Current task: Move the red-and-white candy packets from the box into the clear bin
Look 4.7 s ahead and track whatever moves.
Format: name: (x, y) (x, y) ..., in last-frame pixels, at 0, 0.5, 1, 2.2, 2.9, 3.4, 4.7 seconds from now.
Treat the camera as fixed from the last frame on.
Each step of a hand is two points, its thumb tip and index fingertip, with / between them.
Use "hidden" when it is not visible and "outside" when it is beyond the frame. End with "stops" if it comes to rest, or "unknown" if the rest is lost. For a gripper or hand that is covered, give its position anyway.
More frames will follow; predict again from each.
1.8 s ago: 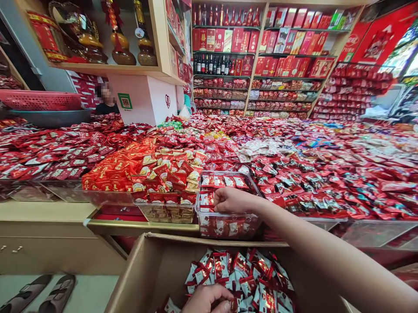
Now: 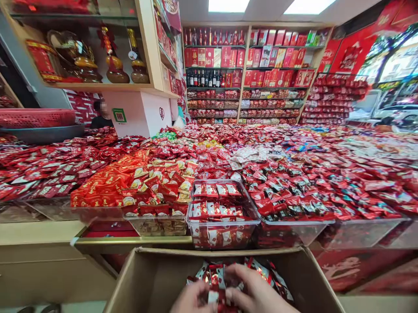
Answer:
red-and-white candy packet: (215, 294) (223, 281) (223, 296) hidden hidden hidden hidden
red-and-white candy packet: hidden hidden hidden hidden (220, 291) (217, 288) (229, 235)
left hand: (223, 298)/(223, 290) (223, 289)/(221, 266) (219, 288)/(226, 287) outside (214, 288)/(218, 295) (223, 298)/(226, 292) (208, 278)/(208, 276)
right hand: (228, 290)/(224, 281) (230, 266)/(232, 279) (233, 296)/(230, 286) (222, 289)/(216, 280) (227, 268)/(222, 284) (223, 272)/(226, 288) (241, 232)/(233, 227)

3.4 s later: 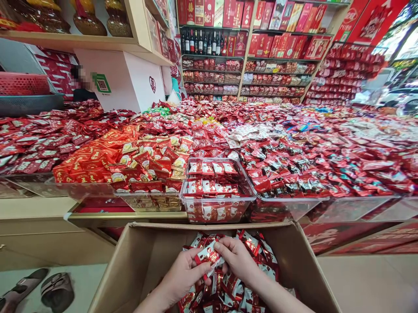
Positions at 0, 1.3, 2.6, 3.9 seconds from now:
red-and-white candy packet: (208, 256) (221, 212) (208, 190) (207, 186)
left hand: (214, 266)/(216, 260) (200, 249)/(200, 248) (201, 256)/(200, 256) unknown
right hand: (214, 244)/(217, 256) (235, 209)/(226, 204) (209, 199)/(206, 198) (228, 308)/(227, 301)

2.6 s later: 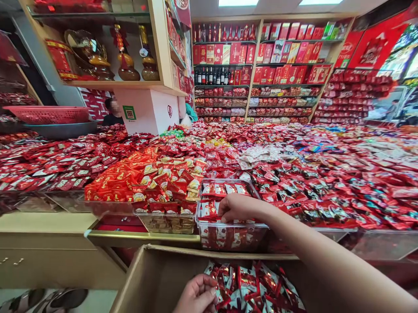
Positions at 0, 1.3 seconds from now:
right hand: (226, 222)/(222, 221) outside

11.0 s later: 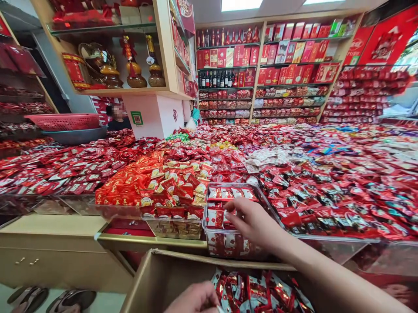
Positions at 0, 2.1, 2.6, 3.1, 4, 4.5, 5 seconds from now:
red-and-white candy packet: hidden hidden hidden (235, 268) (233, 193) (219, 208) (217, 208)

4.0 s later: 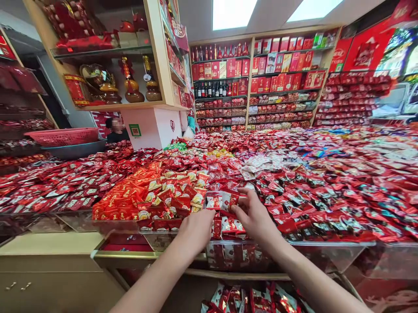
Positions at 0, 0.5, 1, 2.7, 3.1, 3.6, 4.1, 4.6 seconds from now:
red-and-white candy packet: (228, 202) (216, 217) (214, 218) hidden hidden hidden hidden hidden
red-and-white candy packet: hidden hidden hidden (217, 312) (226, 309) outside (230, 219) (228, 221)
left hand: (210, 220)/(216, 216) (208, 226)/(213, 228) (208, 224)/(214, 221) outside/(218, 295) (219, 295)/(223, 289) (224, 311)/(223, 298) (218, 223)/(224, 215) (225, 219)/(219, 221)
right hand: (234, 206)/(236, 191) (216, 216)/(217, 203) (219, 217)/(219, 217) (217, 305)/(220, 306) (234, 294)/(239, 302) outside (239, 216)/(237, 213) (233, 216)/(232, 216)

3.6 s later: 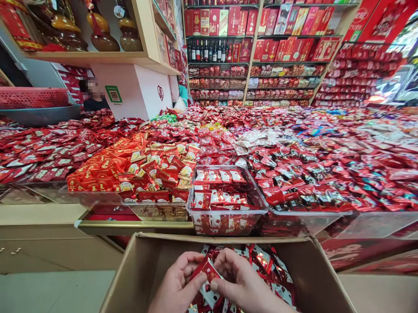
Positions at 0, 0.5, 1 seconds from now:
red-and-white candy packet: (208, 278) (217, 194) (215, 196)
left hand: (205, 274)/(205, 263) (204, 197)/(211, 190) (211, 193)/(206, 196)
right hand: (212, 290)/(217, 278) (227, 192)/(225, 188) (221, 191)/(219, 191)

